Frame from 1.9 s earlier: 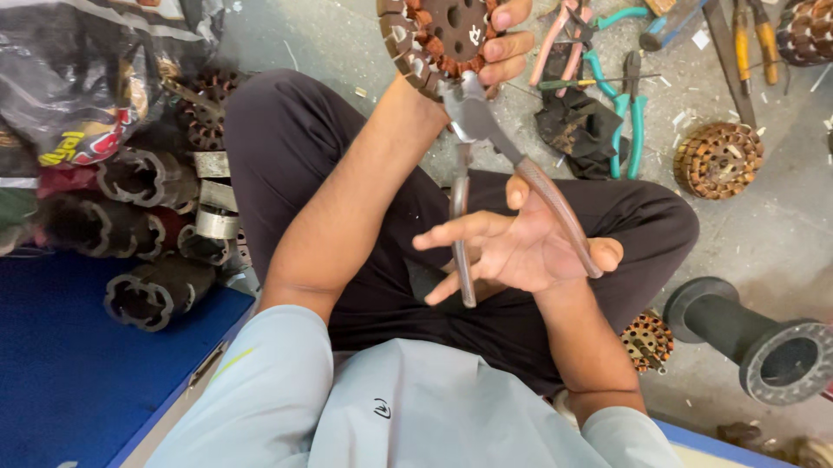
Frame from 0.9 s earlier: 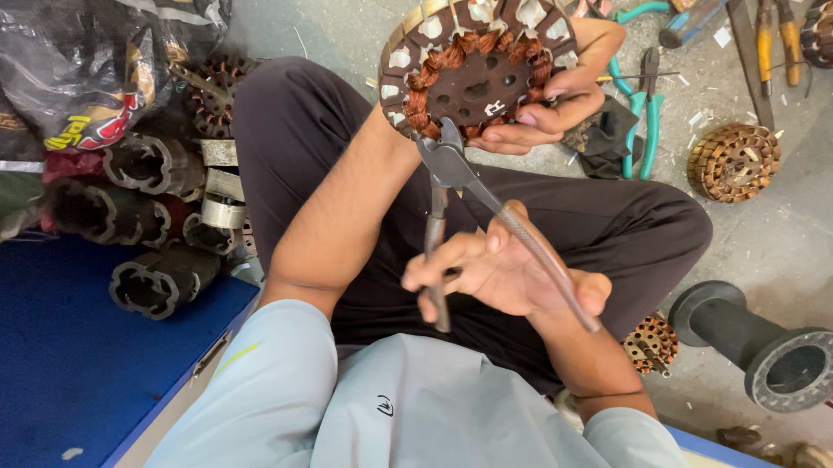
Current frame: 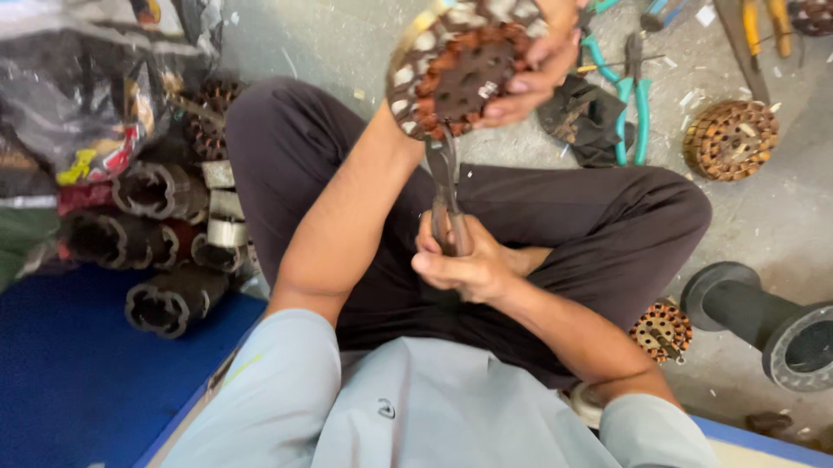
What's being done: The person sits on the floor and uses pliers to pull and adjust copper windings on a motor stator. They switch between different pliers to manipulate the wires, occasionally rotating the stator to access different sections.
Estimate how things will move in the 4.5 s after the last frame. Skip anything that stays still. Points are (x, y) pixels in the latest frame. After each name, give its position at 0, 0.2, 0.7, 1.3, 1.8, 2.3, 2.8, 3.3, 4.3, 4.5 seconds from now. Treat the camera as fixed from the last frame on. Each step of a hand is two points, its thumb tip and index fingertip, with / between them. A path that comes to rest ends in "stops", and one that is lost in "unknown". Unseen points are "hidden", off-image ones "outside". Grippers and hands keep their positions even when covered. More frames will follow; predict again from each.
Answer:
copper-wound stator marked R: (466, 68) (433, 45) (449, 20) (446, 14) (449, 27) (465, 53) (465, 94) (473, 76) (457, 9) (447, 7)
brown-handled cutting pliers: (445, 185) (458, 174) (472, 139) (454, 164) (461, 146) (456, 162) (441, 182) (450, 190) (465, 114) (446, 150)
left hand: (485, 26)/(514, 79) outside/(488, 19) outside outside outside/(512, 14) outside/(538, 73) (515, 12)/(523, 114) (504, 7)/(533, 95) outside outside
right hand: (429, 268)/(435, 254) (459, 228)/(473, 211) (482, 256)/(490, 217) (562, 300)/(480, 235) (567, 292)/(492, 233) (603, 254)/(483, 227) (469, 253)/(419, 192) (425, 275)/(438, 250) (529, 256)/(480, 177) (551, 283)/(471, 207)

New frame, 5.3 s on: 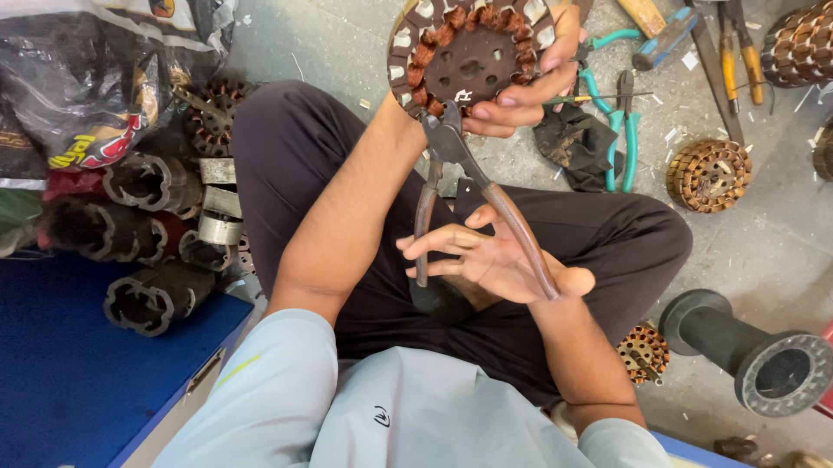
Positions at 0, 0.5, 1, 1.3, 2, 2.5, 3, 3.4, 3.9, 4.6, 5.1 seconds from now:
copper-wound stator marked R: (471, 55) (467, 63) (492, 58) (454, 52) (483, 82) (464, 39) (466, 36) (468, 26) (466, 42) (470, 58) (493, 84)
brown-handled cutting pliers: (454, 165) (447, 167) (463, 177) (465, 169) (470, 182) (491, 154) (494, 145) (502, 133) (479, 147) (476, 172) (462, 185)
left hand: (509, 7)/(545, 82) (515, 16)/(541, 100) outside/(546, 60) outside/(515, 42) (534, 42)/(551, 99) outside/(511, 14) outside/(523, 32) (499, 4)/(508, 23) (478, 15)/(516, 31) (513, 15)/(530, 61) (564, 120)/(515, 151)
right hand: (588, 278)/(473, 222) (471, 255)/(442, 193) (425, 248)/(445, 240) (459, 214)/(466, 219) (487, 225)/(480, 248) (486, 204)/(476, 231) (500, 208)/(463, 200) (512, 225)/(483, 214) (495, 263)/(475, 243) (578, 293)/(486, 265) (553, 273)/(474, 239)

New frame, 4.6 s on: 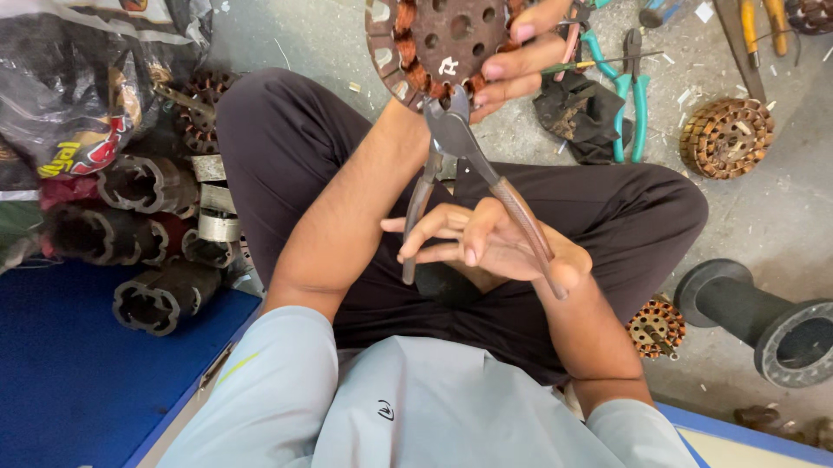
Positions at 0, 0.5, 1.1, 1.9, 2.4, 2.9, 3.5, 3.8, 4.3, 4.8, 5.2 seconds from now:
copper-wound stator marked R: (445, 32) (473, 59) (466, 73) (464, 10) (442, 20) (456, 47) (441, 54) (477, 73) (433, 40) (432, 16) (439, 21)
brown-handled cutting pliers: (458, 156) (448, 170) (433, 183) (480, 105) (454, 132) (443, 157) (438, 161) (436, 177) (452, 165) (460, 145) (453, 141)
left hand: outside/(510, 31) (551, 92)/(501, 130) (537, 90)/(505, 131) outside outside/(494, 11) outside/(532, 63) (530, 67)/(499, 112) (559, 86)/(521, 129) outside outside outside/(491, 25)
right hand: (572, 277)/(475, 253) (548, 256)/(463, 226) (438, 274)/(408, 246) (551, 263)/(506, 190) (594, 259)/(495, 211) (631, 231)/(479, 212) (538, 252)/(472, 205) (454, 283)/(398, 234) (450, 228)/(452, 210) (465, 211)/(464, 216) (496, 285)/(472, 208)

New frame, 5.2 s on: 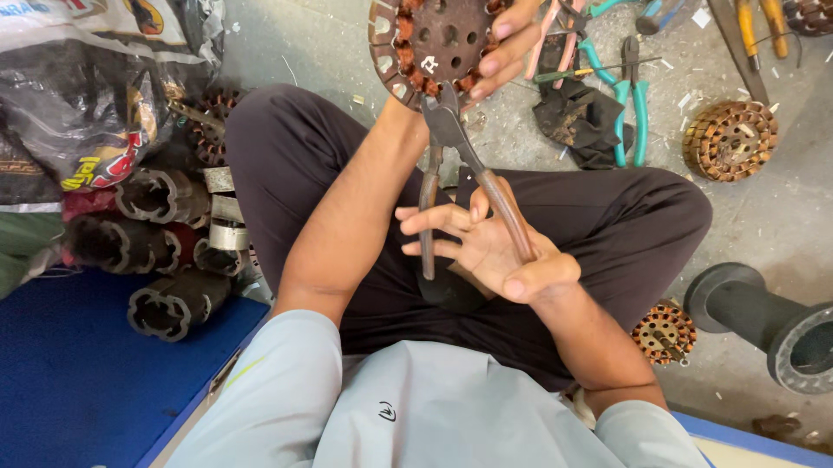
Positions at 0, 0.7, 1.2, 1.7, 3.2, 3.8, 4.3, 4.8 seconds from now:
copper-wound stator marked R: (437, 36) (399, 49) (408, 65) (399, 58) (424, 22) (440, 39) (448, 62) (454, 85)
brown-handled cutting pliers: (452, 148) (439, 168) (450, 171) (446, 166) (502, 129) (463, 144) (441, 170) (435, 187)
left hand: outside/(487, 38) (436, 0)/(460, 29) (458, 25)/(489, 56) (446, 3)/(467, 34) outside outside/(505, 29) (474, 16)/(509, 79) (485, 51)/(520, 111)
right hand: (495, 287)/(471, 212) (451, 284)/(448, 218) (445, 271)/(448, 230) (456, 271)/(452, 228) (526, 281)/(505, 209) (619, 224)/(498, 206) (573, 255)/(469, 223) (450, 270)/(400, 222)

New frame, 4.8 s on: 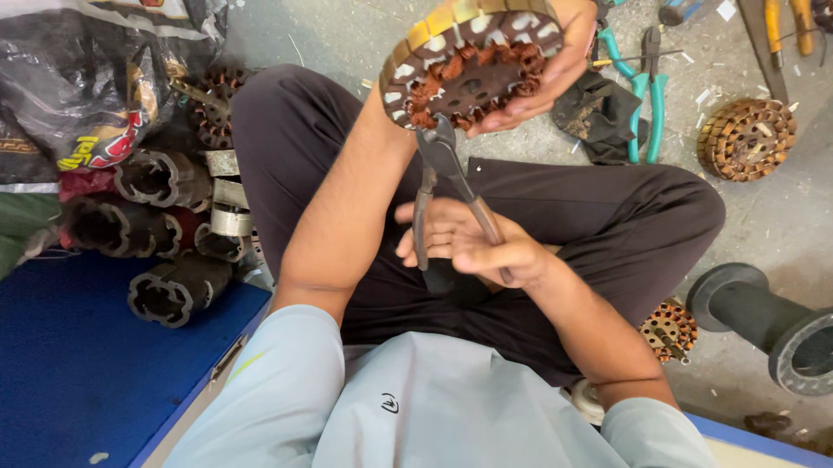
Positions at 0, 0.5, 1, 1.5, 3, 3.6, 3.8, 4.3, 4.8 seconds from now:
copper-wound stator marked R: (471, 68) (454, 49) (448, 46) (439, 6) (429, 28) (471, 2) outside (441, 11) (478, 51)
brown-handled cutting pliers: (445, 177) (460, 174) (466, 168) (476, 131) (467, 145) (611, 95) (506, 116) (472, 132) (464, 159)
left hand: (506, 31)/(541, 97) outside/(514, 47) outside/(514, 13) outside outside/(484, 22) outside outside outside/(495, 23) (501, 26)/(547, 108)
right hand: (459, 263)/(407, 212) (444, 247)/(450, 237) (452, 220)/(465, 210) (468, 192)/(474, 189) (516, 249)/(453, 205) (544, 199)/(536, 154) (530, 238)/(487, 189) (584, 252)/(473, 211) (616, 249)/(468, 192)

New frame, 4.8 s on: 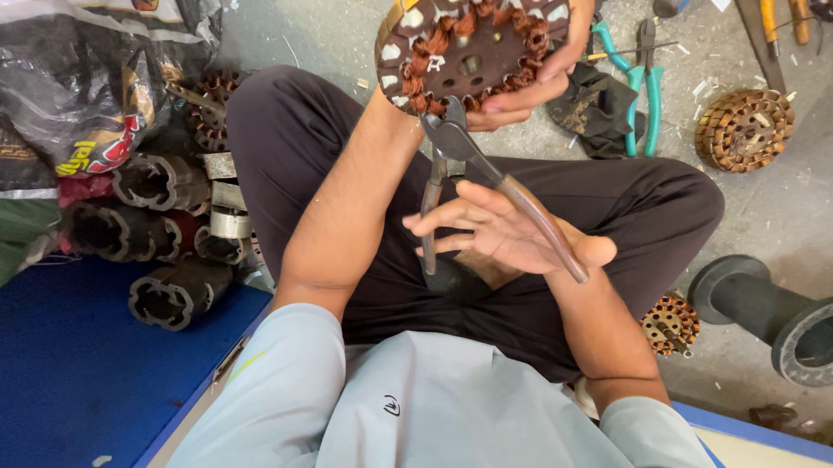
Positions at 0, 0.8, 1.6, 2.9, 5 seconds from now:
copper-wound stator marked R: (471, 49) (490, 57) outside outside hidden
brown-handled cutting pliers: (459, 159) (449, 165) (486, 95) (524, 88) (524, 88)
large teal-handled pliers: (644, 85) (644, 85) (644, 85) (655, 90) (494, 112)
left hand: (494, 24)/(541, 106) outside/(539, 93) outside outside unknown
right hand: (613, 246)/(464, 192) (443, 261)/(419, 220) (509, 226)/(501, 165) (649, 111)/(675, 101) (506, 212)/(488, 153)

